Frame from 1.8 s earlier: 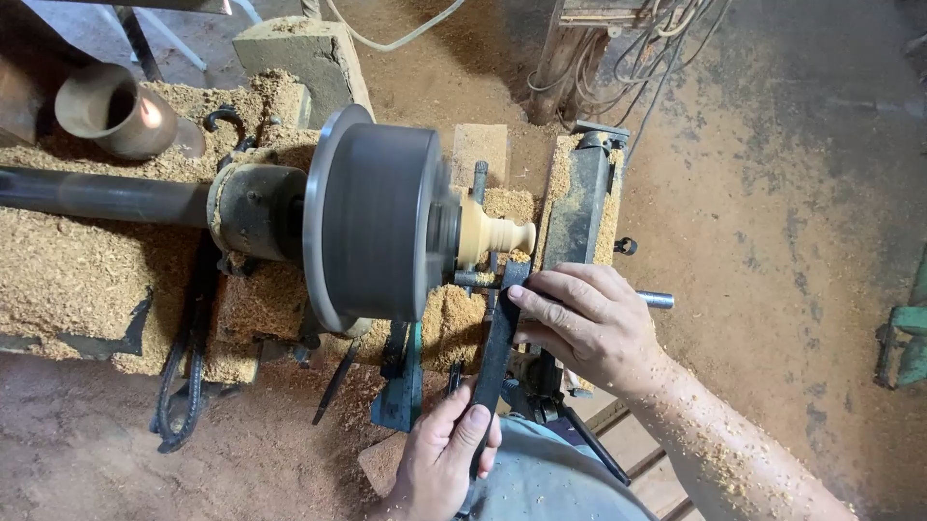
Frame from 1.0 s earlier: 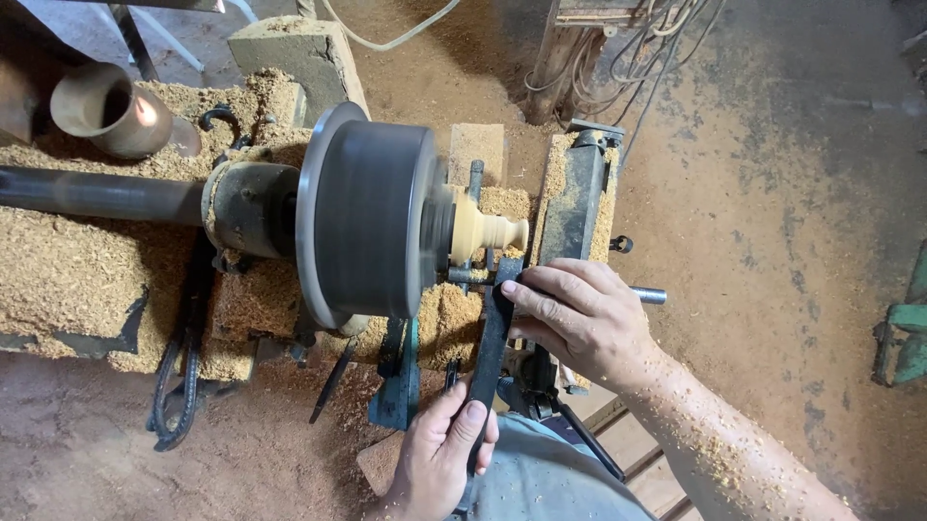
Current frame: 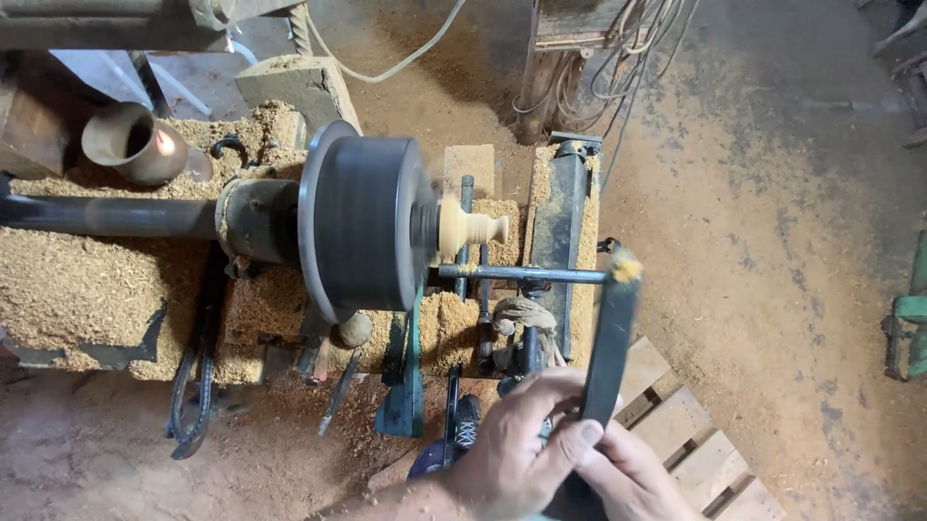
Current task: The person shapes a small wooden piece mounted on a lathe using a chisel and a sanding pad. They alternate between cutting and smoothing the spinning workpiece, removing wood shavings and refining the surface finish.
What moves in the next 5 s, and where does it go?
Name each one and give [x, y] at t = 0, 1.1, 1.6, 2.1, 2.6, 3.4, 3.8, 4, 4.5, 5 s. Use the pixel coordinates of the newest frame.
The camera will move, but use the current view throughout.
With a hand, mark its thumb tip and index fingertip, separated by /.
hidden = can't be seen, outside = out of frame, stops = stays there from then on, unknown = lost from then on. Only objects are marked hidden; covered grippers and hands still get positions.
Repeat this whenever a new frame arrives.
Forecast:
dark flat metal chisel: [604, 369] [566, 348] [566, 348] [567, 347] [569, 349] [568, 368] [581, 391] [632, 392] [596, 459] [452, 466]
left hand: [593, 421]/[602, 395] [580, 310]/[562, 307] [579, 305]/[566, 306] [576, 308]/[565, 307] [573, 309]/[562, 307] [583, 364]/[580, 347] [552, 479]/[558, 456] [544, 491]/[547, 465] outside/[524, 457] [428, 505]/[427, 502]
right hand: [575, 448]/[554, 446] [589, 391]/[572, 428] [590, 392]/[572, 429] [590, 392]/[575, 430] [590, 390]/[578, 429] [598, 410]/[605, 447] [615, 451]/[595, 469] [629, 462]/[597, 463] [534, 485]/[513, 463] [614, 401]/[570, 401]

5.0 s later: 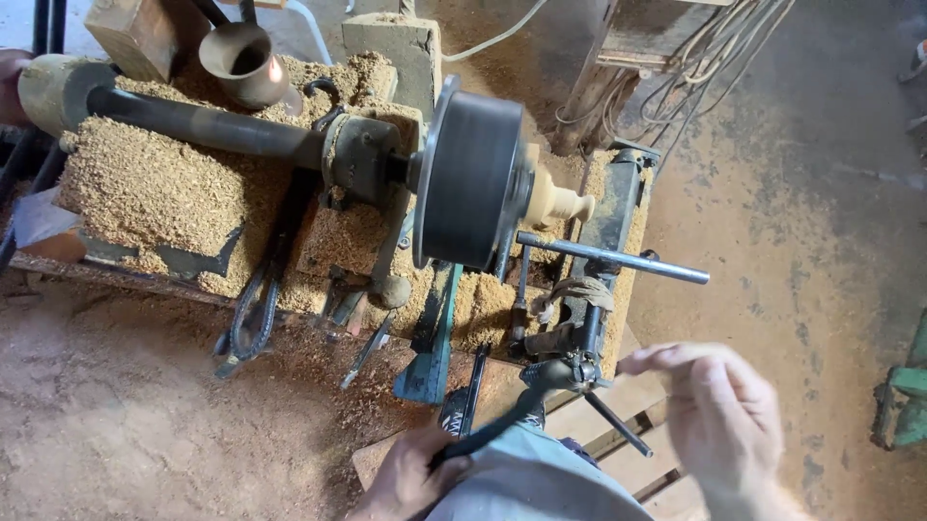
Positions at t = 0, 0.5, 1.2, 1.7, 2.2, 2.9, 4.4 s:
dark flat metal chisel: [490, 428] [477, 309] [488, 276] [494, 285] stops
green sanding strip: hidden hidden hidden hidden hidden [435, 341] [406, 379]
left hand: [464, 460]/[459, 459] [473, 347]/[471, 356] [485, 294]/[475, 296] [460, 387]/[441, 373] [451, 387]/[431, 364] [441, 359]/[406, 349] [404, 420]/[418, 427]
right hand: [706, 367]/[661, 362] [617, 269]/[639, 266] [618, 271]/[643, 273] [622, 263]/[663, 285] [614, 264]/[655, 291] [604, 266]/[646, 289] [611, 270]/[646, 291]

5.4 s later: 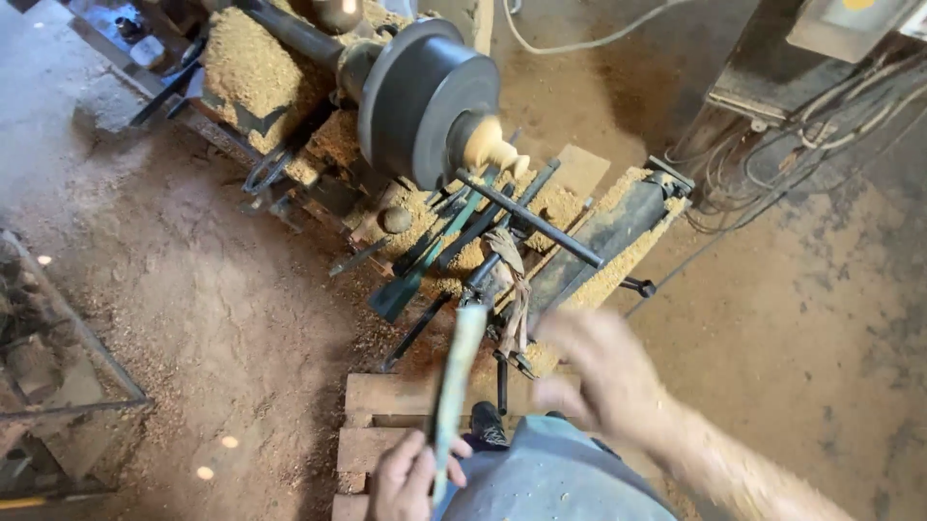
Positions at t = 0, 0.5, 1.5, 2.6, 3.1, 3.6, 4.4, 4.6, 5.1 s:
green sanding strip: [455, 391] [620, 387] [532, 159] [525, 158] stops
left hand: [432, 446]/[466, 452] [549, 442]/[545, 443] [538, 173]/[522, 198] [524, 165]/[512, 195] [523, 163]/[517, 192] [525, 159]/[518, 189] [526, 161]/[519, 185] [525, 158]/[516, 188] [520, 163]/[509, 196]
right hand: [530, 405]/[534, 330] [589, 410]/[578, 400] [543, 157]/[561, 138] [529, 157]/[554, 147] [529, 158]/[556, 149] [533, 159]/[557, 152] [533, 163]/[557, 157] [531, 156]/[560, 151] [530, 148]/[559, 143]

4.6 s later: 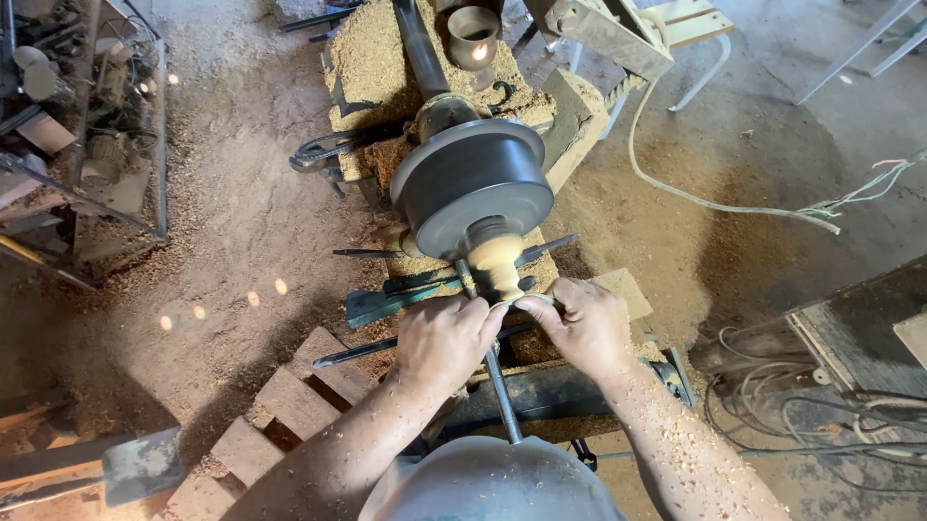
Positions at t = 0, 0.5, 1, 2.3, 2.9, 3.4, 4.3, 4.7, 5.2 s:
left hand: [503, 306]/[480, 325] [497, 307]/[472, 326] [484, 292]/[460, 321] [493, 307]/[467, 326] [497, 307]/[467, 327] [473, 304]/[479, 302] [482, 319]/[501, 291] [480, 316]/[500, 281] [481, 319]/[506, 284]
right hand: [522, 300]/[553, 312] [518, 297]/[550, 309] [510, 284]/[537, 315] [510, 312]/[545, 308] [509, 304]/[530, 308] [538, 292]/[526, 287] [530, 305]/[508, 301] stops

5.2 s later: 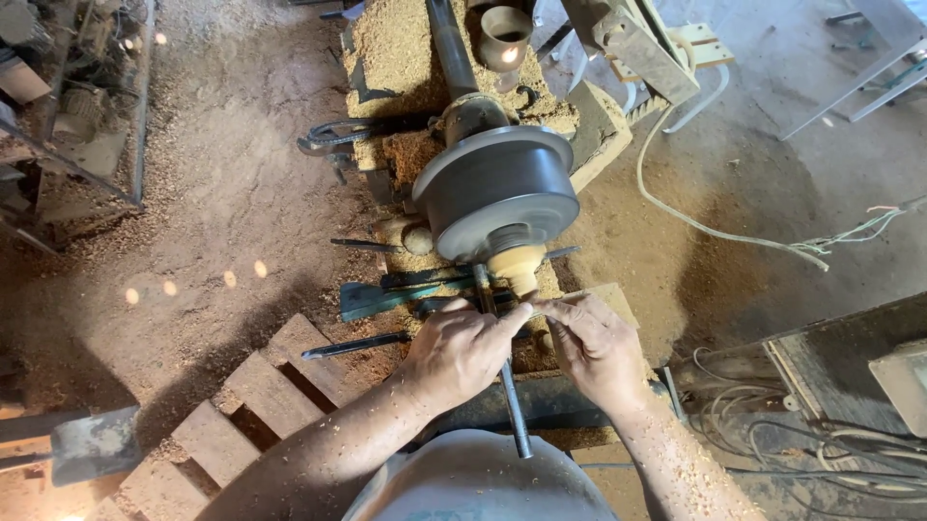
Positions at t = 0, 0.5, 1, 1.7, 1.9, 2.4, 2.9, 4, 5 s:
green sanding strip: [533, 308] [551, 329] [517, 293] [514, 291] [512, 290] [509, 291] [515, 292] [506, 298] [519, 306]
left hand: [506, 329]/[539, 297] [514, 341]/[540, 330] [506, 305]/[497, 299] [496, 301]/[499, 296] [495, 300]/[498, 296] [490, 301]/[497, 298] [487, 305]/[506, 301] [481, 312]/[496, 314] [488, 316]/[507, 301]
right hand: [554, 314]/[534, 307] [570, 330]/[563, 320] [531, 287]/[563, 290] [531, 295]/[562, 293] [525, 293]/[555, 293] [508, 287]/[548, 305] [532, 291]/[563, 304] [521, 294]/[557, 313] [550, 309]/[542, 303]

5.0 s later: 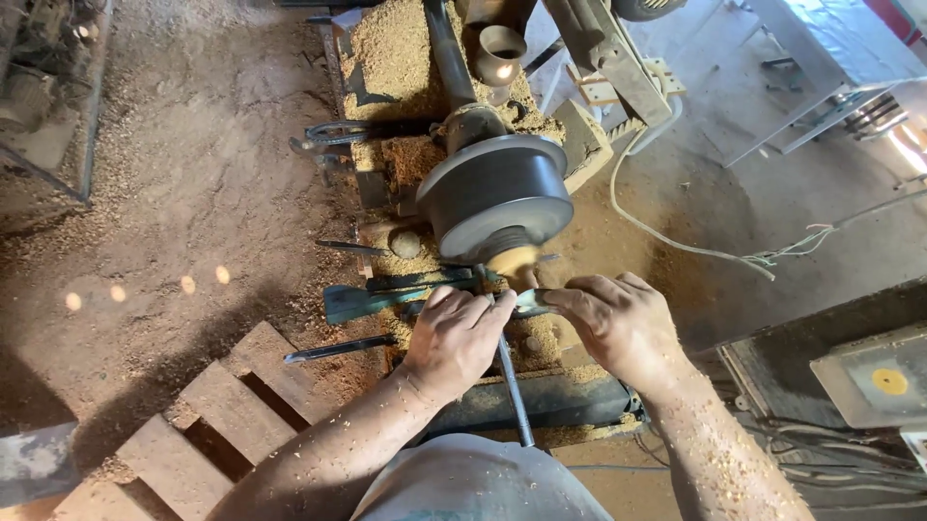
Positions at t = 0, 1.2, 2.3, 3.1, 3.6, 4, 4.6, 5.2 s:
green sanding strip: [527, 300] [531, 292] [539, 303] [536, 290] [537, 291] [538, 291] [549, 287] [541, 287]
left hand: [498, 309]/[518, 294] [509, 308]/[519, 298] [511, 311]/[514, 303] [523, 310]/[524, 298] [518, 310]/[522, 297] [523, 310]/[526, 301] [531, 301]/[529, 297] [526, 308]/[530, 298]
right hand: [555, 303]/[548, 297] [554, 294]/[546, 294] [569, 310]/[565, 304] [567, 294]/[548, 290] [566, 297]/[551, 291] [572, 294]/[552, 290] [565, 287]/[557, 291] [564, 298]/[554, 291]

